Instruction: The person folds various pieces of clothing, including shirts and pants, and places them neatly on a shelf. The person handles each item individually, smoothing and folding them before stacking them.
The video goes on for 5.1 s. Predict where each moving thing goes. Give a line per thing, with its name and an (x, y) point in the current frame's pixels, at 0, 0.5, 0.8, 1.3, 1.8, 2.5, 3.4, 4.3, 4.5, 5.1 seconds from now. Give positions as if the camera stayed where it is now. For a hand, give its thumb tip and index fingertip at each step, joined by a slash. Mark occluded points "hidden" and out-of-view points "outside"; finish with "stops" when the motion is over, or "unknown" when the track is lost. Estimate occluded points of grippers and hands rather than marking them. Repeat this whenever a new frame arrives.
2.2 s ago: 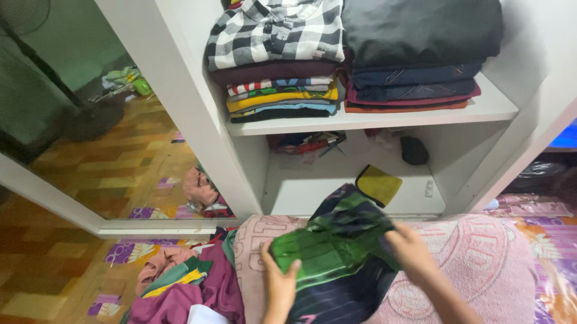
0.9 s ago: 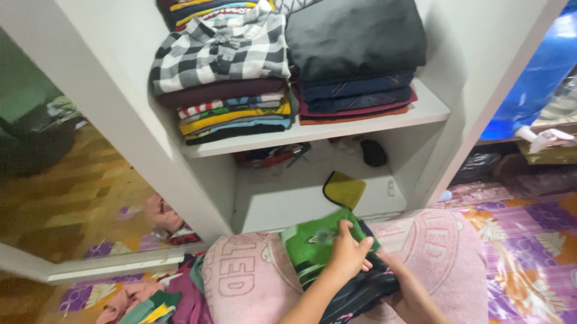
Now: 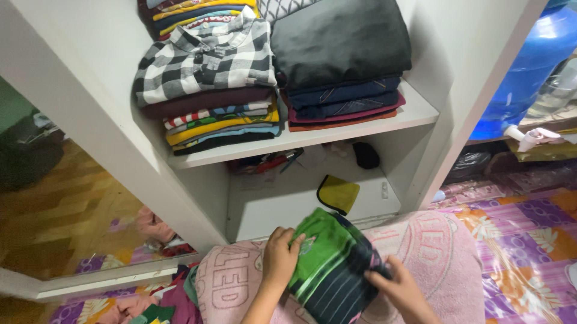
green and navy striped garment: (332, 265) (324, 278) (323, 278) (330, 271) (334, 147) outside (286, 12) outside outside hidden
left hand: (302, 237)/(295, 233) (281, 261)/(281, 269) (282, 267)/(284, 280) (303, 271)/(299, 261) (283, 141)/(291, 139) outside outside (291, 63)/(280, 43) (297, 93)/(282, 68) (282, 221)/(266, 192)
right hand: (368, 275)/(372, 266) (358, 280)/(365, 266) (357, 269)/(368, 265) (356, 274)/(359, 260) (376, 137)/(371, 130) outside outside (312, 63)/(311, 34) (306, 90)/(306, 56) (284, 215)/(281, 179)

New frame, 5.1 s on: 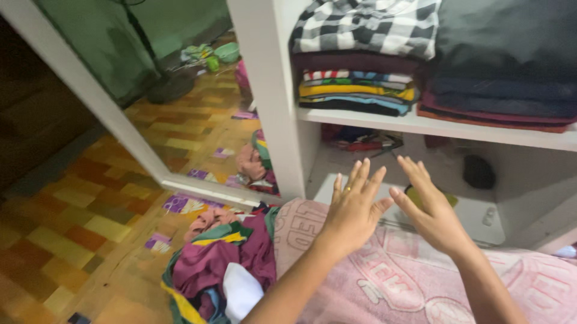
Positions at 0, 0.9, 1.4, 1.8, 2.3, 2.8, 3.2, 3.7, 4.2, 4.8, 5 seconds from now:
magenta pink garment: (225, 261) (225, 261) (221, 258) (184, 244) (329, 223) (414, 238) (403, 218) (391, 246) (377, 255) (374, 246) (352, 230)
left hand: (390, 200)/(381, 168) (206, 259)/(183, 238) (208, 256)/(203, 246) (180, 195)/(178, 176) (344, 205)/(345, 162) (287, 249)/(289, 233) (280, 179)/(290, 170) (326, 220)/(315, 174) (348, 245)/(340, 234) (344, 236)/(338, 238) (270, 185)/(272, 189)
right hand: (393, 195)/(400, 161) (314, 267)/(304, 243) (309, 271)/(298, 249) (299, 269)/(289, 241) (333, 220)/(331, 206) (473, 207)/(472, 185) (520, 204)/(521, 177) (428, 229)/(429, 210) (334, 266)/(335, 235) (337, 285)/(324, 262) (380, 277)/(378, 253)

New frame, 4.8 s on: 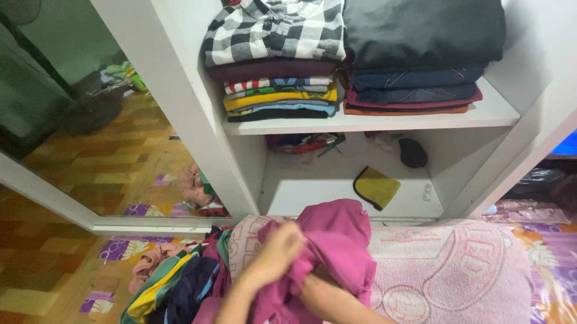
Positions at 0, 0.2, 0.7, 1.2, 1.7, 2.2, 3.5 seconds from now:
magenta pink garment: (320, 252) (294, 244) (285, 245) (280, 237) (337, 215) (342, 245) (373, 244)
left hand: (300, 242)/(296, 246) (217, 206)/(220, 210) (170, 195)/(177, 198) (172, 186)/(179, 188) (206, 183)/(212, 186) (218, 225)/(217, 237) (248, 212)/(249, 213)
right hand: (304, 293)/(286, 274) (341, 275)/(334, 252) (360, 255)/(360, 247) (304, 303)/(306, 292) (484, 213)/(483, 201) (440, 309)/(438, 287) (533, 258)/(533, 246)

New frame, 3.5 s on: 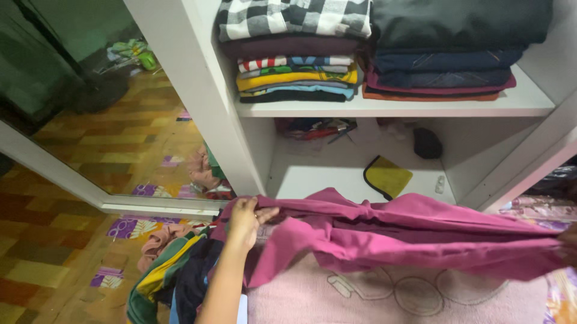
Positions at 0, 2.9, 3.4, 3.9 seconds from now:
magenta pink garment: (379, 236) (369, 242) (381, 244) (334, 232)
left hand: (253, 197)/(254, 199) (222, 257)/(224, 248) (230, 240)/(229, 236) (132, 194)/(114, 197)

